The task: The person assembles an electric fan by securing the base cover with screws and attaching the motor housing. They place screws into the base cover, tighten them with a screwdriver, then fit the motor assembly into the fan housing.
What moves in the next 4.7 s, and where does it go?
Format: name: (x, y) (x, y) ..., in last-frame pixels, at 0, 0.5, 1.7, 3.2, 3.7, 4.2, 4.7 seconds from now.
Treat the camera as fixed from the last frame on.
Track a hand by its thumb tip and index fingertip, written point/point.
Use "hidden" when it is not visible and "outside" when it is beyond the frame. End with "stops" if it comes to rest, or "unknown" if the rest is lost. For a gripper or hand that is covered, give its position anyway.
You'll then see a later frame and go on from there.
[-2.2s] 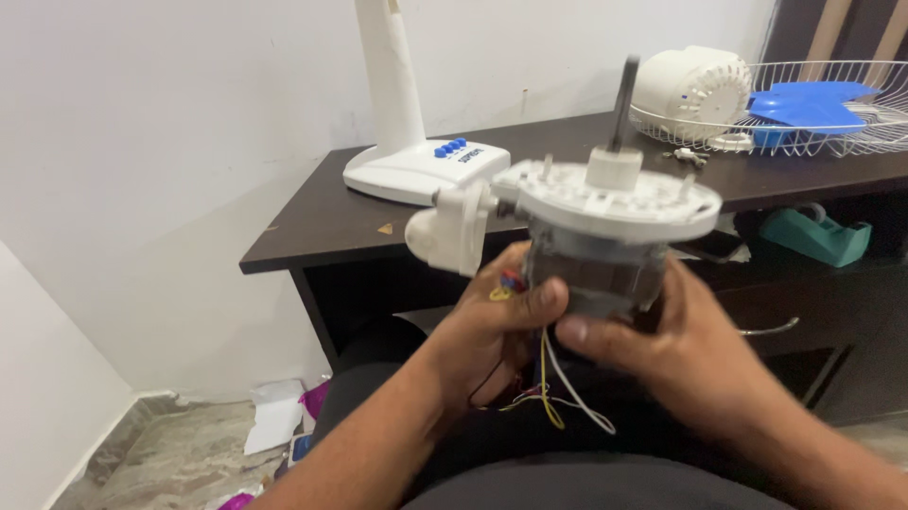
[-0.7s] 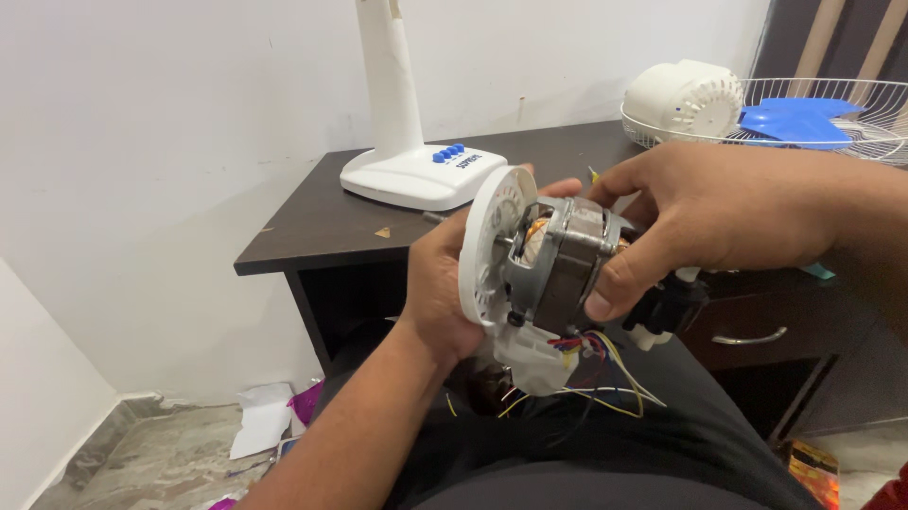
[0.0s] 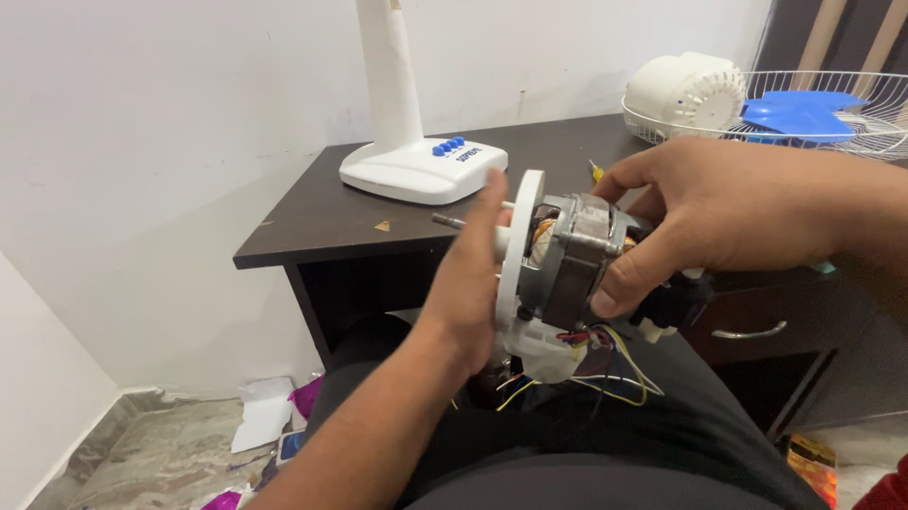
fan motor assembly with white front plate: (575, 266) (563, 271) (564, 286) (418, 251) (432, 287) (455, 297) (482, 315)
white plastic motor housing: (684, 98) (684, 98) (684, 98) (684, 98) (668, 98) (668, 97) (709, 49)
left hand: (490, 179)/(568, 219) (492, 207)/(553, 208) (477, 233)/(511, 275) (359, 223)/(391, 199) (382, 274)/(413, 247) (401, 276)/(431, 255) (429, 275)/(462, 262)
right hand: (615, 307)/(630, 205) (601, 310)/(615, 220) (595, 318)/(595, 237) (713, 63)/(786, 28) (696, 112)/(733, 65) (687, 100)/(733, 62) (733, 75)/(787, 60)

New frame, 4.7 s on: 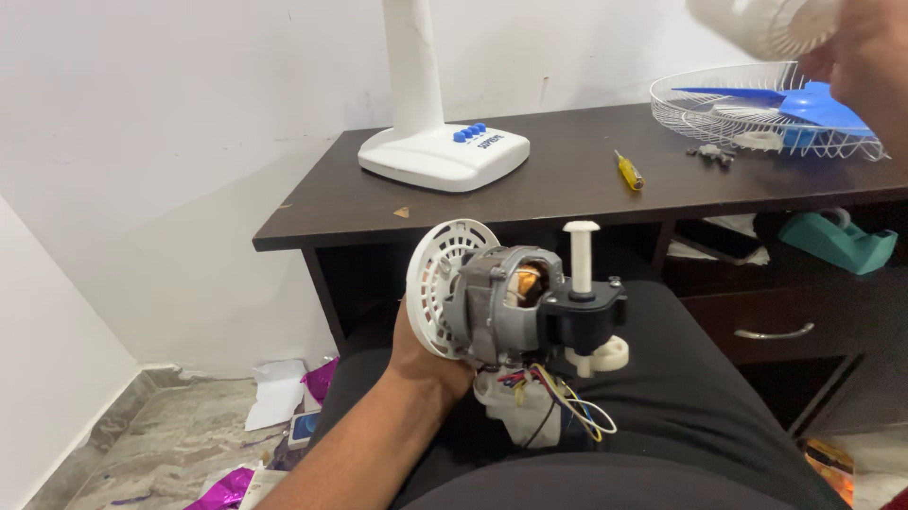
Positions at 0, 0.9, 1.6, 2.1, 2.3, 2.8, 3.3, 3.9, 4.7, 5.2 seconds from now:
fan motor assembly with white front plate: (504, 305) (518, 307) (533, 314) (531, 316) (519, 313) (510, 312) (476, 305) (477, 304) (637, 212) (759, 179)
white plastic motor housing: (769, 23) (790, 320) (808, 337) (745, 329) (708, 326) (692, 320) (619, 328) (611, 325) (731, 306) (821, 290)
left hand: (450, 263)/(485, 251) (459, 263)/(487, 257) (469, 262)/(512, 251) (465, 261)/(512, 251) (467, 260)/(511, 250) (468, 254)/(519, 246) (470, 261)/(511, 261) (462, 258)/(508, 265) (605, 165)/(587, 236) (830, 269)/(658, 184)
right hand: (777, 57)/(838, 40) (829, 228)/(821, 255) (826, 268)/(800, 307) (800, 262)/(775, 312) (760, 289)/(758, 299) (720, 278)/(737, 282) (653, 327)/(700, 270) (652, 315)/(685, 298) (806, 280)/(688, 261) (832, 273)/(724, 251)

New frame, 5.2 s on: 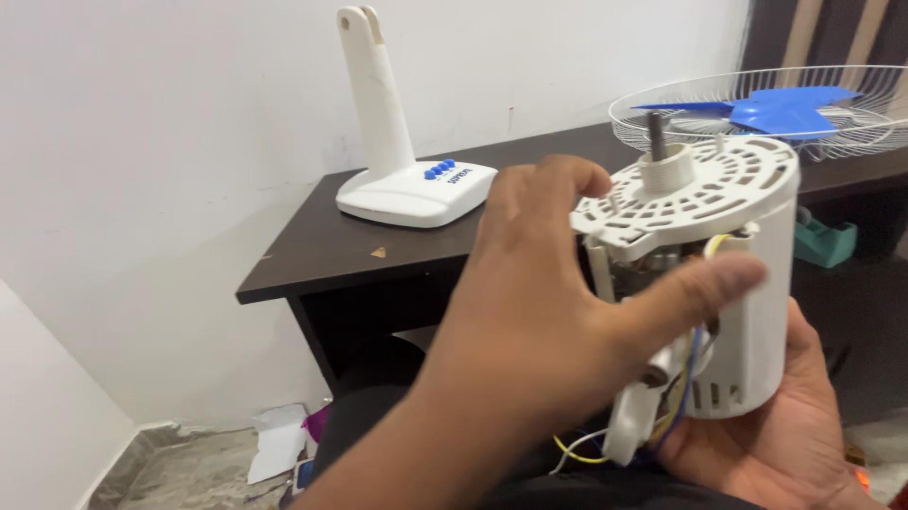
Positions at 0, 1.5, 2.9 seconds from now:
fan motor assembly with white front plate: (681, 205) (677, 190) (723, 228)
white plastic motor housing: (731, 305) (715, 288) (736, 292)
left hand: (727, 287)/(594, 217) (658, 290)/(658, 288) (598, 411)/(592, 454)
right hand: (764, 282)/(669, 269) (769, 301)/(673, 286) (773, 295)/(667, 291)

